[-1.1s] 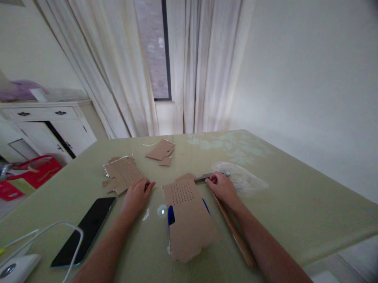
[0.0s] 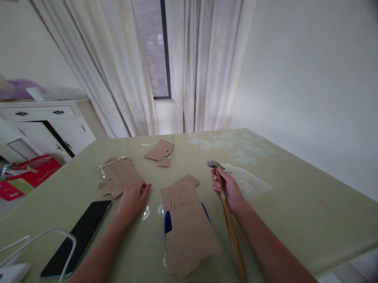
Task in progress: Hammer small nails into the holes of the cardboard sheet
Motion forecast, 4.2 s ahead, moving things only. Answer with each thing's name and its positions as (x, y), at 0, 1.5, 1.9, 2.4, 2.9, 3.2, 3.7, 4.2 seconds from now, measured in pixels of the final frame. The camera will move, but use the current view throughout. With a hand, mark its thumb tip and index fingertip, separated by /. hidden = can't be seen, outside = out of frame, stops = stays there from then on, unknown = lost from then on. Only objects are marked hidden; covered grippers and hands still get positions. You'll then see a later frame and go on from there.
wooden-handled hammer: (228, 215) (225, 211) (223, 209) (225, 215) (225, 222) stops
small metal nail: hidden hidden hidden hidden hidden (131, 199) (152, 184) (170, 203)
left hand: (150, 185)/(146, 193) (131, 195)/(132, 196) (130, 196)/(132, 197) (129, 197)/(131, 197) (128, 198)/(129, 197) (129, 198)/(127, 204) (150, 186)/(151, 185) (168, 202)/(166, 202)

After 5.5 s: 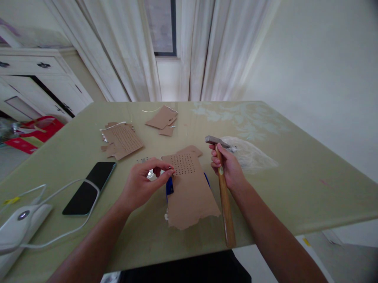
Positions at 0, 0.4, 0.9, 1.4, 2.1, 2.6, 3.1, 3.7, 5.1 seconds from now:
wooden-handled hammer: (223, 187) (223, 187) (223, 187) (223, 187) (206, 163) (205, 153) (207, 153) (208, 160) (226, 184)
left hand: (172, 171)/(172, 171) (171, 171)/(172, 171) (172, 172)/(173, 171) (172, 171)/(173, 171) (175, 172)/(176, 170) (175, 172)/(177, 170) (175, 174)/(178, 173) (181, 182)/(181, 168) (134, 163)/(133, 167)
right hand: (215, 143)/(212, 146) (215, 143)/(212, 147) (215, 143)/(211, 147) (214, 143)/(211, 147) (194, 167)/(197, 174) (187, 157)/(189, 164) (188, 157)/(188, 162) (189, 161)/(187, 163) (216, 144)/(211, 148)

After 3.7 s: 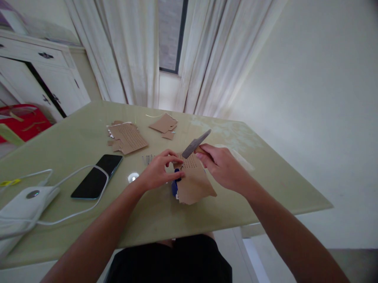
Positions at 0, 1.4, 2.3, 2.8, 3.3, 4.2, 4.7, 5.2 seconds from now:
wooden-handled hammer: (210, 156) (219, 177) stops
left hand: (185, 174)/(184, 164) (137, 160)/(135, 164) (180, 162)/(181, 157) (178, 163)/(180, 162) (180, 164)/(181, 164) stops
right hand: (197, 155)/(193, 157) (213, 147)/(208, 151) stops

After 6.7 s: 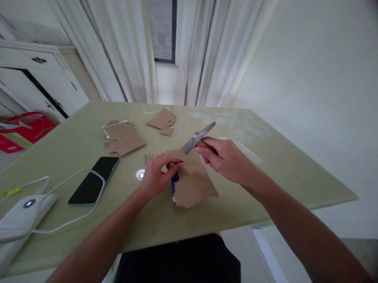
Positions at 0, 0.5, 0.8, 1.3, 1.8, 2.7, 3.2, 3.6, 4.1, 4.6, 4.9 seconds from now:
wooden-handled hammer: (213, 149) (213, 148) (214, 144) (211, 145) (209, 145) (206, 154) (208, 149) (210, 148) (213, 149) (209, 157) (209, 165)
left hand: (181, 163)/(182, 163) (181, 161)/(182, 162) (182, 161)/(183, 162) (182, 162)/(183, 163) (182, 161)/(183, 163) (182, 162)/(183, 165) (182, 163)/(184, 165) (182, 163)/(184, 165) (185, 168)/(186, 164) (190, 176)/(188, 161) (189, 176)/(188, 162)
right hand: (198, 149)/(203, 159) (200, 149)/(204, 158) (199, 145)/(205, 155) (197, 146)/(204, 155) (196, 146)/(202, 154) (193, 152)/(193, 156) (194, 151)/(192, 151) (195, 150)/(191, 150) (199, 148)/(193, 147) (196, 157)/(190, 155) (195, 165)/(190, 163)

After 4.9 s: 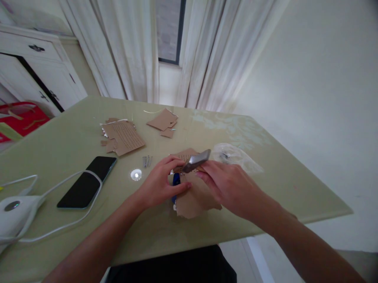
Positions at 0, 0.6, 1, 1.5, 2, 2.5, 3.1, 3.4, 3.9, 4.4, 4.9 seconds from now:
wooden-handled hammer: (213, 173) (209, 172) (221, 183) (221, 191) (220, 191) (215, 191) stops
left hand: (190, 183)/(190, 168) (190, 181)/(189, 166) (175, 157)/(173, 168) (179, 160)/(181, 165) (178, 161)/(180, 164) (187, 177)/(187, 172) (189, 184)/(187, 176) (189, 185)/(188, 177) (189, 185)/(188, 178) (170, 160)/(176, 170) (147, 161)/(142, 165)
right hand: (198, 173)/(193, 169) (196, 168)/(192, 168) (210, 146)/(202, 149) (210, 153)/(202, 155) (209, 152)/(201, 154) (205, 156)/(207, 157) (198, 162)/(200, 160) (196, 163)/(200, 159) (196, 167)/(196, 157) (199, 159)/(199, 159) (204, 153)/(200, 161)

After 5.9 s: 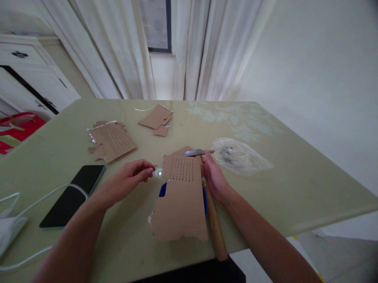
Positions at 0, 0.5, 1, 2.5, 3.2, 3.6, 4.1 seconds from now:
wooden-handled hammer: (210, 201) (209, 202) (208, 201) (209, 201) (209, 202) (209, 202) (211, 194)
small metal nail: (154, 169) (159, 183) (156, 170) (175, 177) stops
left hand: (155, 170)/(154, 174) (159, 181)/(160, 186) (157, 171)/(154, 175) (172, 176)/(173, 177) stops
right hand: (205, 149)/(188, 164) (204, 149)/(188, 162) (204, 149)/(189, 162) (204, 149)/(189, 162) (204, 149)/(187, 160) (203, 149)/(187, 161) (209, 147)/(200, 155)

